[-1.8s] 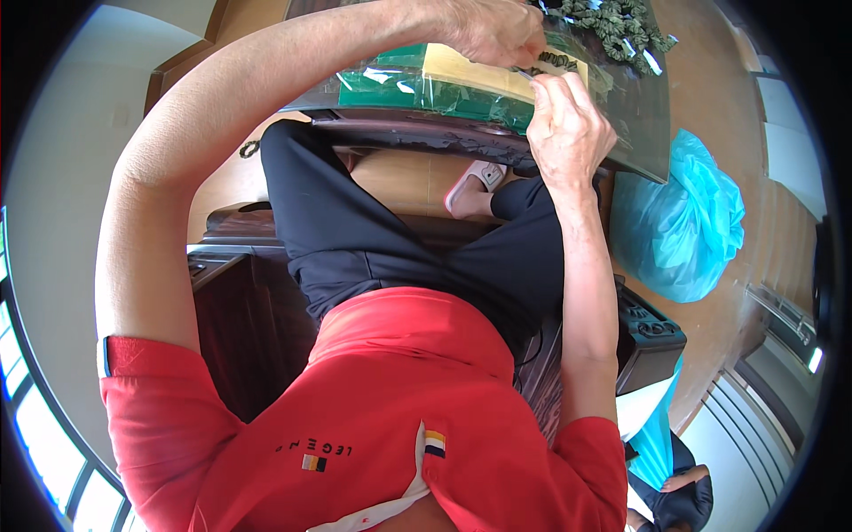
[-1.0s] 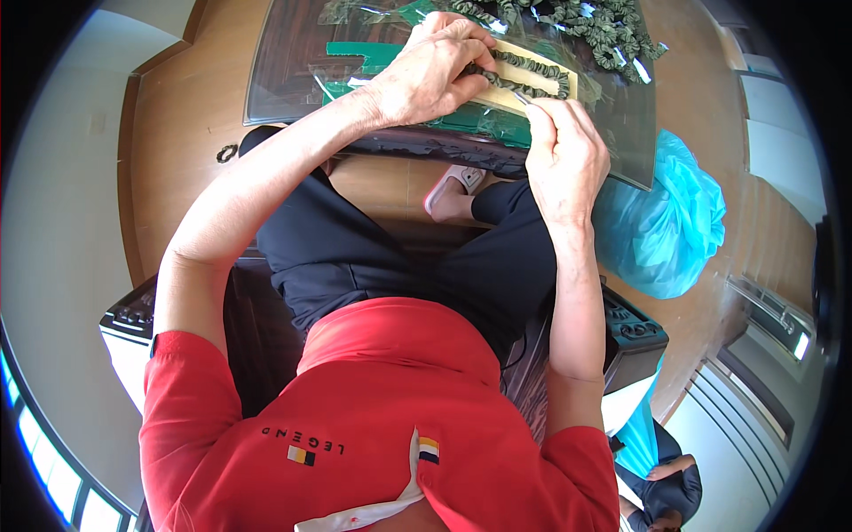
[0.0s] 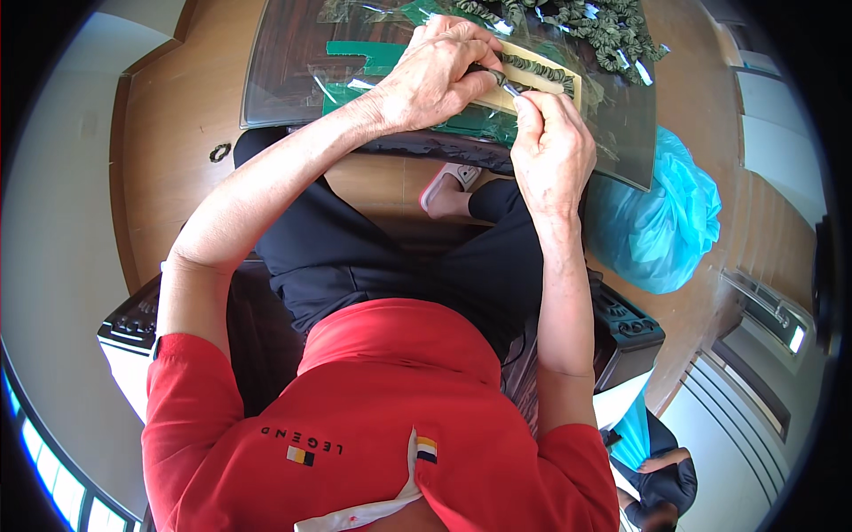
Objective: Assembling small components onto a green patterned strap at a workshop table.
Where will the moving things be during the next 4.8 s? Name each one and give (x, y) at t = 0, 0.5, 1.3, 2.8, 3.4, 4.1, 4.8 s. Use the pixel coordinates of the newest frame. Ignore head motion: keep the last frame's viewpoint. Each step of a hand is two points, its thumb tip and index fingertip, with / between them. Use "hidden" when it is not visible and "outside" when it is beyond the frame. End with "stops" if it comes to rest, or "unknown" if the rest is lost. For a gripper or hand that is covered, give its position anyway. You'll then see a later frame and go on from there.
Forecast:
small metal tweezers: (511, 90) (513, 90) (514, 88) (519, 91) (536, 100) (511, 91) (508, 95)
left hand: (487, 78)/(493, 69) (486, 78)/(490, 70) (483, 77)/(487, 74) (488, 84)/(495, 77) (497, 71)/(494, 69) (490, 54)/(483, 68) (485, 63)/(482, 62)
right hand: (523, 108)/(520, 99) (524, 104)/(523, 99) (521, 105)/(515, 96) (519, 109)/(515, 102) (541, 116)/(537, 114) (521, 108)/(520, 101) (528, 106)/(524, 99)

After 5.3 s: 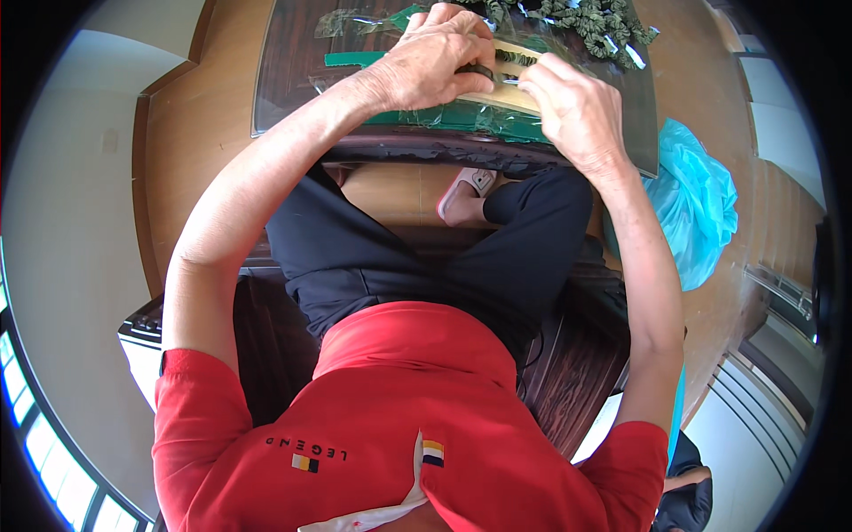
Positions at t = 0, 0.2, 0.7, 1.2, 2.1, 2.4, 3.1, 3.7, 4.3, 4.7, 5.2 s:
olive green ruffled scrunchie: (509, 64) (513, 69) (508, 67) (509, 63) (515, 73) (502, 67) (478, 60) (458, 48) (459, 45) (463, 45) (472, 51)
small metal tweezers: (513, 81) (548, 78) (516, 85) (492, 78) (603, 92) hidden hidden (614, 94) stops
left hand: (486, 68)/(485, 65) (485, 69)/(485, 66) (475, 69)/(471, 70) (479, 69)/(476, 72) (482, 74)/(481, 69) (473, 77)/(474, 72) (466, 66)/(466, 59) (464, 78)/(456, 80) (472, 74)/(458, 74) (449, 63)/(452, 46) (462, 57)/(470, 49)
right hand: (532, 88)/(533, 87) (565, 88)/(563, 87) (536, 99)/(530, 94) (511, 90)/(506, 84) (615, 103)/(613, 97) (551, 69)/(545, 61) (492, 77)/(491, 78) (484, 69)/(482, 67) (477, 59)/(472, 53) (482, 60)/(481, 59) (488, 62)/(482, 56)

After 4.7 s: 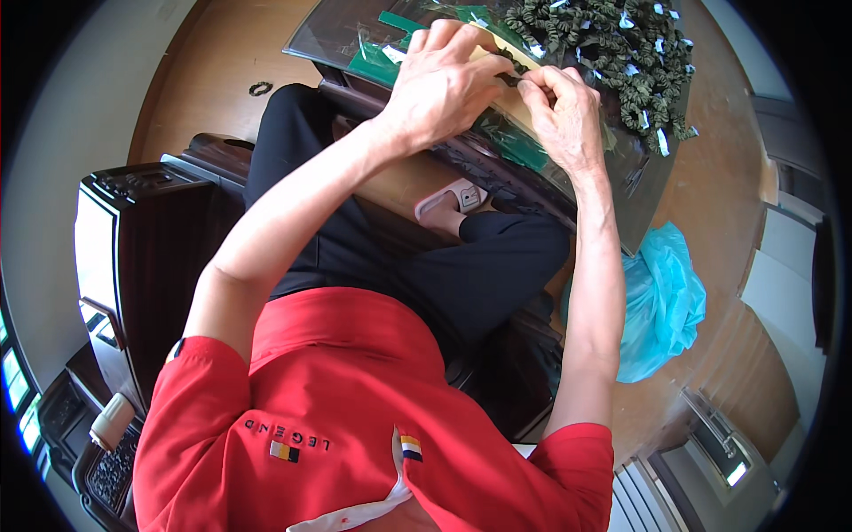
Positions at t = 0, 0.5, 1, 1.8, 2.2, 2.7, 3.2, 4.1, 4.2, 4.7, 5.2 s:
olive green ruffled scrunchie: (513, 70) (518, 79) (516, 80) (538, 101) (538, 99) (531, 96) (533, 88) (528, 84) (526, 86) (532, 88) (535, 91)
small metal tweezers: (635, 177) (635, 177) (635, 177) (635, 177) (643, 172) (523, 119) (526, 101) (527, 93) (536, 95) (525, 107) (523, 103)
left hand: (492, 79)/(502, 65) (506, 79)/(516, 75) (506, 79)/(511, 73) (496, 94)/(509, 88) (492, 89)/(505, 84) stops
right hand: (523, 92)/(523, 91) (528, 95)/(526, 89) (522, 93)/(526, 90) (658, 184)/(658, 175) (630, 193)/(628, 173) (527, 137)/(522, 126) (534, 120)/(530, 111) (540, 109)/(536, 100) (543, 112)/(540, 104) (531, 123)/(531, 112) (528, 122)/(527, 112)

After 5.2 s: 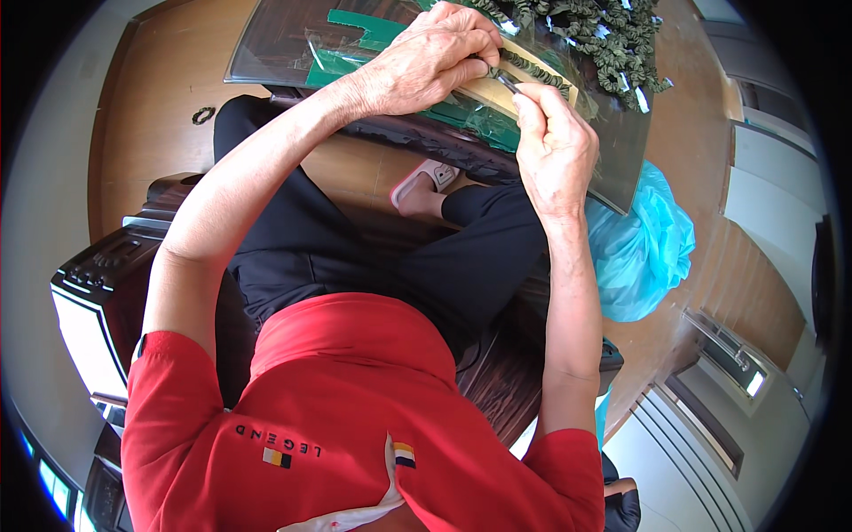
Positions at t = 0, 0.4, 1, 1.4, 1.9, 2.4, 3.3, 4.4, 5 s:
olive green ruffled scrunchie: (519, 70) (517, 69) (519, 76) (528, 82) (522, 76) (516, 70) (523, 73) (536, 80) (503, 68)
small metal tweezers: (507, 84) (503, 81) (511, 96) (551, 123) (502, 90) (498, 83) (499, 90) (505, 95) (510, 75)
left hand: (486, 61)/(489, 61) (480, 63)/(486, 64) (491, 76)/(497, 74) (500, 75)/(497, 73) (484, 70)/(497, 70) (475, 70)/(489, 73) (491, 69)/(495, 74) (504, 83)/(493, 74) (496, 71)/(497, 75)
right hand: (516, 104)/(513, 94) (516, 102)/(514, 93) (529, 112)/(523, 106) (552, 133)/(552, 124) (514, 115)/(513, 108) (509, 105)/(509, 95) (518, 110)/(516, 98) (524, 114)/(522, 105) (534, 98)/(532, 88)

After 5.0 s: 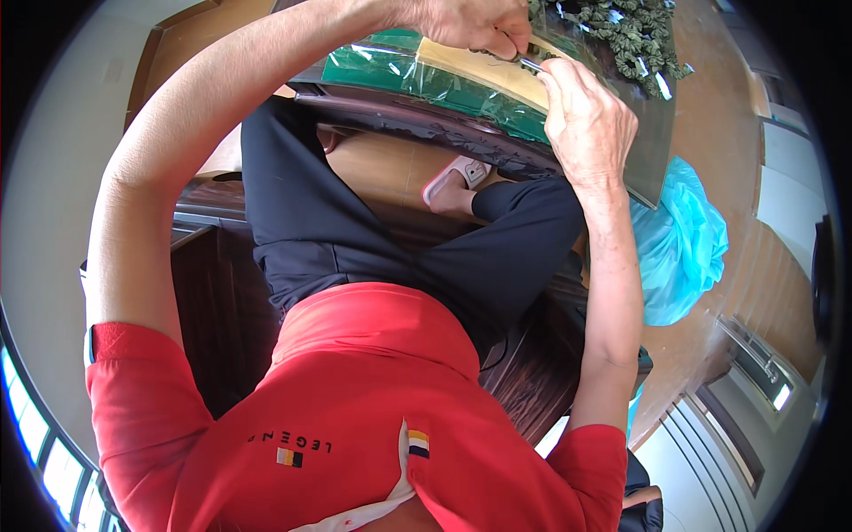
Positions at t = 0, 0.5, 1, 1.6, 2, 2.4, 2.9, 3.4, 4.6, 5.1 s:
olive green ruffled scrunchie: (522, 57) (530, 56) (532, 58) (529, 56) (531, 58) (538, 60) stops
small metal tweezers: (530, 65) (525, 71) (524, 72) (524, 70) (527, 68) (528, 75) (541, 92) (543, 87) (531, 81) (531, 76)
left hand: (515, 61)/(517, 66) (515, 49)/(516, 62) (508, 51)/(509, 62) (502, 47)/(507, 53) (503, 47)/(508, 54) (512, 54)/(509, 56) (504, 72)/(503, 69) (508, 73)/(512, 66) (503, 66)/(510, 57) (513, 66)/(517, 59)
right hand: (555, 86)/(552, 76) (539, 87)/(540, 78) (535, 86)/(535, 78) (537, 86)/(531, 82) (537, 86)/(533, 82) (544, 87)/(541, 74) (562, 107)/(559, 101) (554, 107)/(560, 98) (547, 99)/(543, 101) (544, 97)/(541, 100)

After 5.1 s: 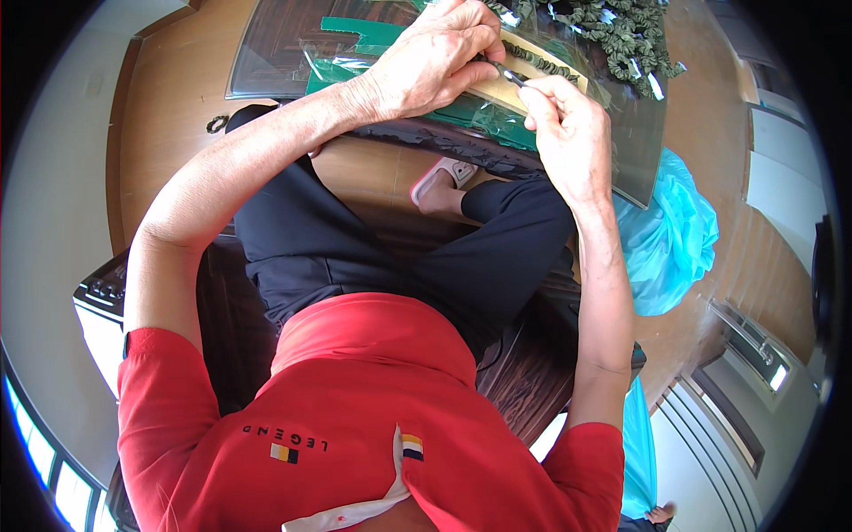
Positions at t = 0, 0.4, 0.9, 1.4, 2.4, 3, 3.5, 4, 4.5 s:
olive green ruffled scrunchie: (524, 68) (520, 67) (536, 78) (546, 87) (517, 66) (518, 74) (546, 90) (525, 77) (510, 54)
small metal tweezers: (514, 78) (532, 85) (563, 90) (603, 107) (575, 49) (586, 79) (602, 83) (567, 53) (541, 29)
left hand: (494, 70)/(499, 62) (497, 70)/(499, 65) (495, 81)/(501, 63) (509, 81)/(513, 68) (455, 40)/(459, 34) (495, 27)/(490, 20) (538, 69)/(542, 58) (522, 58)/(531, 45) (498, 19)/(490, 14)
right hand: (528, 100)/(525, 104) (548, 97)/(546, 100) (584, 108)/(580, 106) (603, 126)/(599, 118) (568, 71)/(576, 76) (570, 92)/(580, 111) (580, 96)/(584, 113) (558, 74)/(567, 91) (519, 44)/(520, 35)

